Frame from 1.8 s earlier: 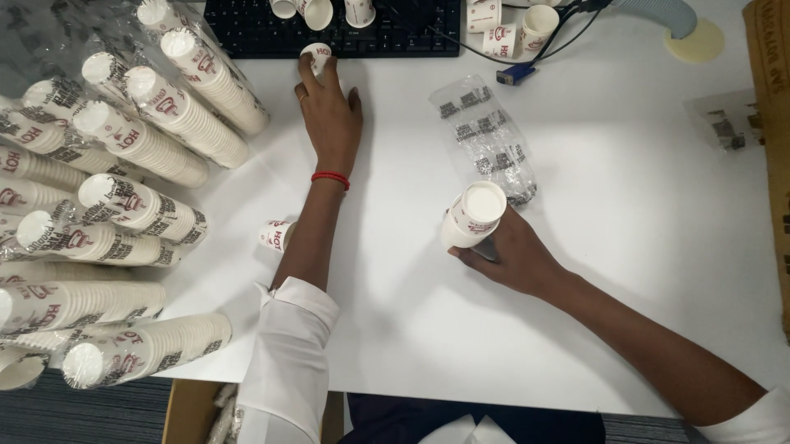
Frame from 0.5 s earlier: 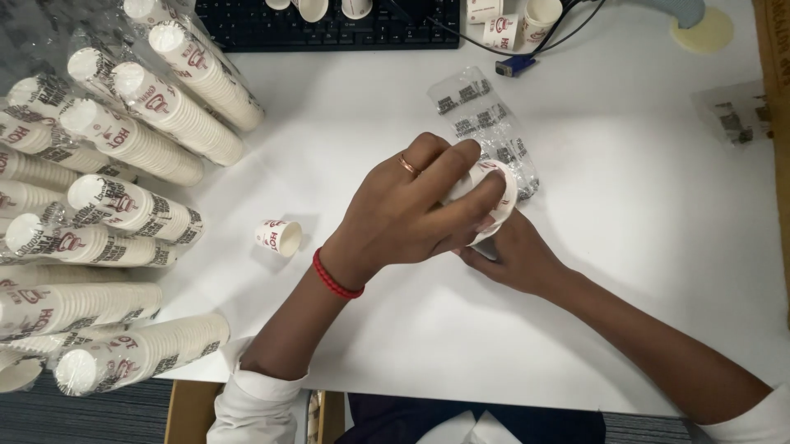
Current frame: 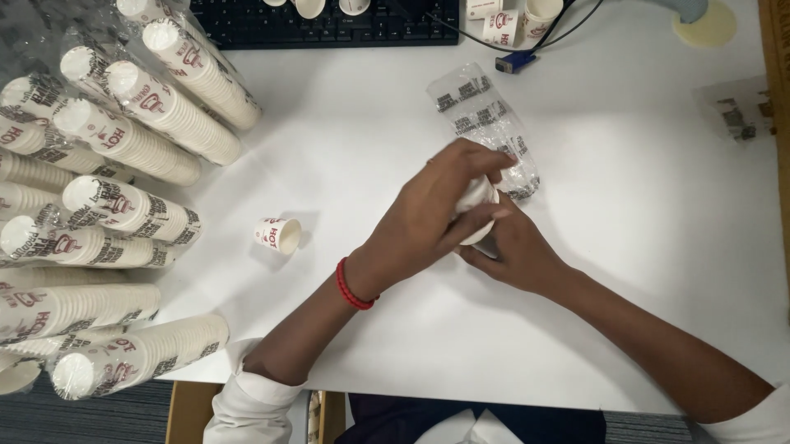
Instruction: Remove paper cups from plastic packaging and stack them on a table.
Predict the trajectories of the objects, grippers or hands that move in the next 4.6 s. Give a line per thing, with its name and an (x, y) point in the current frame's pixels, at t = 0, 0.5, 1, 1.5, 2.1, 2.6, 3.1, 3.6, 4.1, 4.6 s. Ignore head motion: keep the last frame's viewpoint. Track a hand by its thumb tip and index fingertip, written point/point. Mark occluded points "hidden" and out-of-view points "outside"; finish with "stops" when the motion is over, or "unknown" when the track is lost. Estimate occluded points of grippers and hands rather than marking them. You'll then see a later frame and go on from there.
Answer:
tall stack of paper cups: (476, 212) (479, 212) (470, 174) (458, 168) stops
clear printed plastic sleeve: (483, 123) (483, 123) (503, 122) (485, 269) (448, 336) (435, 335) (457, 348) (531, 352) (466, 328) (499, 274)
white paper cup with red print: (478, 195) (487, 200) (477, 159) (462, 146) stops
short stack of paper cups: hidden hidden hidden hidden hidden hidden hidden (757, 337) (757, 337) (720, 230)
left hand: (510, 215)/(513, 166) (511, 234)/(498, 171) (478, 218)/(450, 131) (450, 254)/(460, 220) (446, 258)/(458, 222) (456, 242)/(478, 229) (443, 282)/(433, 280) (439, 268)/(463, 258) (428, 259)/(432, 243) (420, 255)/(422, 245)
right hand: (462, 252)/(460, 236) (476, 262)/(471, 220) (515, 189)/(515, 179) (486, 361)/(489, 348) (494, 261)/(501, 251) (500, 225)/(500, 229) (474, 254)/(463, 249) (475, 254)/(466, 249) (479, 261)/(467, 253) (706, 278)/(752, 225)

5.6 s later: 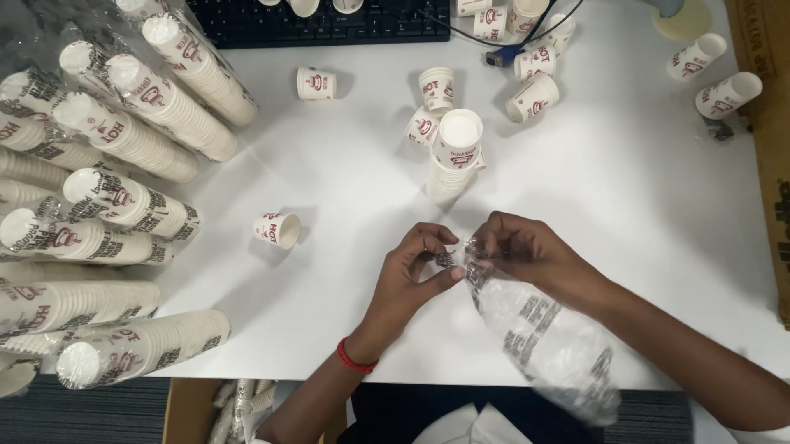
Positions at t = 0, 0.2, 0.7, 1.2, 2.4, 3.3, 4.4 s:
tall stack of paper cups: (454, 158) (454, 158) (454, 158) (472, 155) (462, 184) (448, 212) (484, 212)
clear printed plastic sleeve: (538, 331) (577, 300) (503, 97) (475, 145) (461, 185) (446, 211) (483, 212)
left hand: (462, 274)/(447, 265) (453, 267)/(441, 246) (435, 146)/(439, 115) (432, 187)/(441, 163) (428, 232)/(415, 239) (471, 250)/(488, 237) (476, 292)/(480, 262)
right hand: (483, 268)/(494, 259) (493, 258)/(491, 248) (496, 142)/(483, 133) (483, 189)/(471, 173) (439, 258)/(461, 263) (490, 231)/(494, 239) (536, 168)/(515, 179)

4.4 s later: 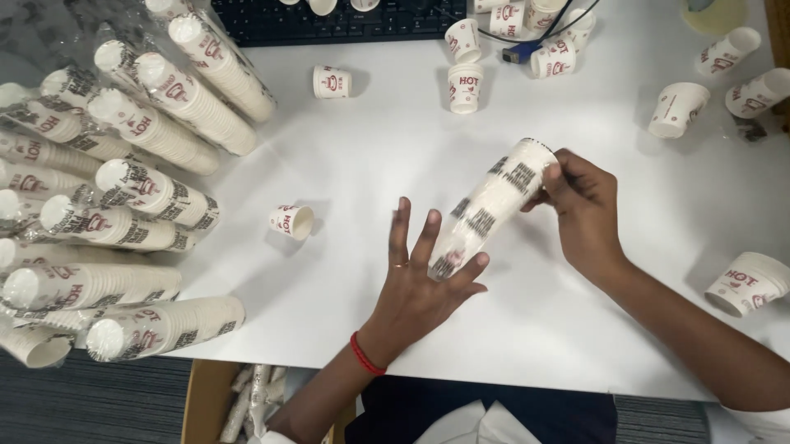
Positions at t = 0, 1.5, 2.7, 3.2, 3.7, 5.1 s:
tall stack of paper cups: (494, 207) (261, 201) stops
clear printed plastic sleeve: (494, 207) (261, 201) stops
brown Gillette cardboard box: (783, 111) (783, 111) (783, 111) (783, 111) outside outside
white paper cup with red print: (291, 221) (296, 210) (425, 157) stops
short stack of paper cups: (747, 284) (644, 253) (671, 116) (671, 116) (671, 116) hidden
left hand: (486, 288)/(489, 257) (344, 228)/(329, 200) (542, 321)/(575, 295) (554, 323)/(577, 296) (558, 323)/(577, 296) (550, 315)/(574, 293)
right hand: (548, 163)/(527, 174) (624, 252)/(642, 204) unknown

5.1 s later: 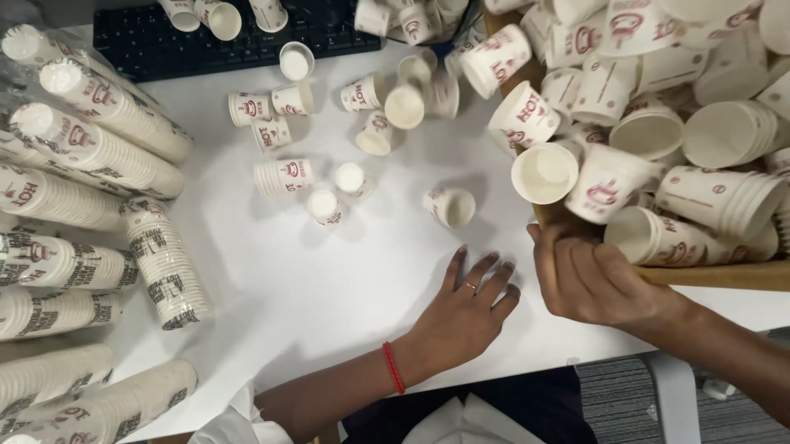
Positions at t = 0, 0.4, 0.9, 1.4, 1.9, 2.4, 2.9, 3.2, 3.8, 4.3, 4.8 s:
brown Gillette cardboard box: (660, 148) (667, 137) (657, 130) (679, 101) (643, 136) (646, 139) (655, 135) (664, 144) (658, 143) (656, 147) (667, 150)
heap of loose paper cups: (654, 111) (647, 100) (651, 94) (683, 82) (628, 105) (633, 108) (622, 89) (550, 73) (435, 102) (382, 117) (375, 116)
left hand: (491, 316)/(509, 290) (497, 314)/(514, 289) (497, 316)/(516, 289) (497, 314)/(516, 287) (497, 316)/(516, 290) (495, 312)/(512, 289) (659, 198)/(708, 153) (575, 122)/(560, 90) (590, 150)/(636, 93) (612, 170)/(667, 144) (440, 62)/outside
right hand: (545, 228)/(586, 229) (565, 221)/(602, 220) (577, 213)/(610, 218) (637, 229)/(665, 218) (526, 221)/(560, 228) (522, 217)/(553, 220) (541, 224)/(556, 219) (541, 217)/(564, 222) (546, 218)/(566, 223) (549, 222)/(569, 225) (549, 218)/(573, 221)

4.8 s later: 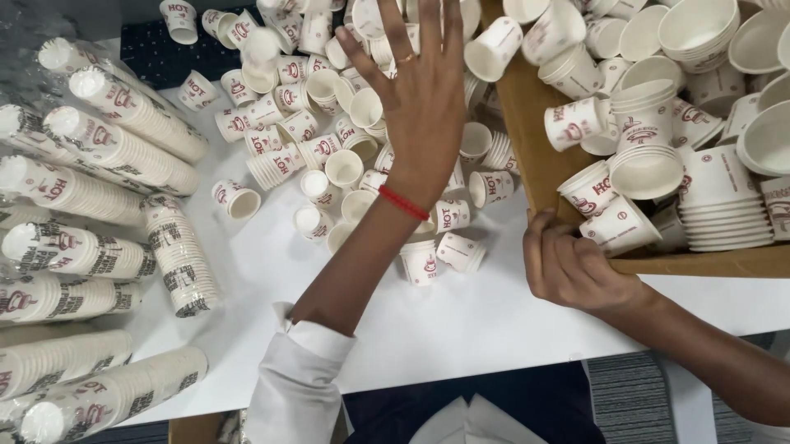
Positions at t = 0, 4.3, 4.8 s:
brown Gillette cardboard box: (652, 142) (668, 124) (668, 124)
left hand: (431, 64)/outside (516, 307)/(527, 274) (521, 307)/(531, 275)

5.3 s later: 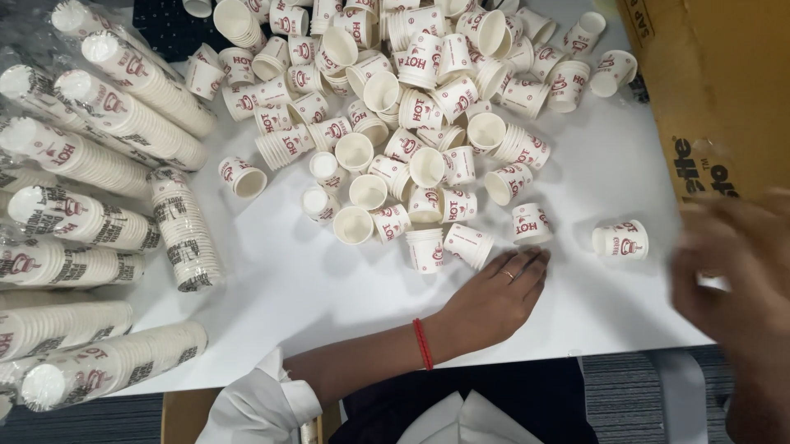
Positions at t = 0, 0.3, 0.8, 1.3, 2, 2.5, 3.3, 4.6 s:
white paper cup with red print: (318, 202) (318, 202) (245, 236) stops
heap of loose paper cups: (395, 105) (391, 106) (373, 99) stops
white paper cup with red print: (620, 239) (589, 233) (481, 157) (493, 152) (528, 141) (560, 133) (407, 192) hidden
white paper cup with red print: (531, 223) (531, 223) (461, 179) (540, 270) (488, 262) (425, 207) (439, 226) (445, 225)
short stack of paper cups: (523, 147) (523, 147) (523, 147) (523, 147) (523, 147) (523, 147) (523, 147) (460, 193)
left hand: (523, 299)/(536, 271) (478, 293)/(504, 277) (439, 246)/(442, 237) (460, 236)/(471, 209) (485, 282)/(505, 263) (431, 215)/(430, 183) (423, 212)/(405, 180) (457, 245)/(442, 175)
right hand: (644, 244)/(649, 204) (572, 266)/(551, 221) (467, 178)/(484, 133) (485, 156)/(493, 136) (531, 141)/(531, 119) (568, 139)/(573, 118) (439, 247)/(447, 191) (474, 214)/(481, 177)

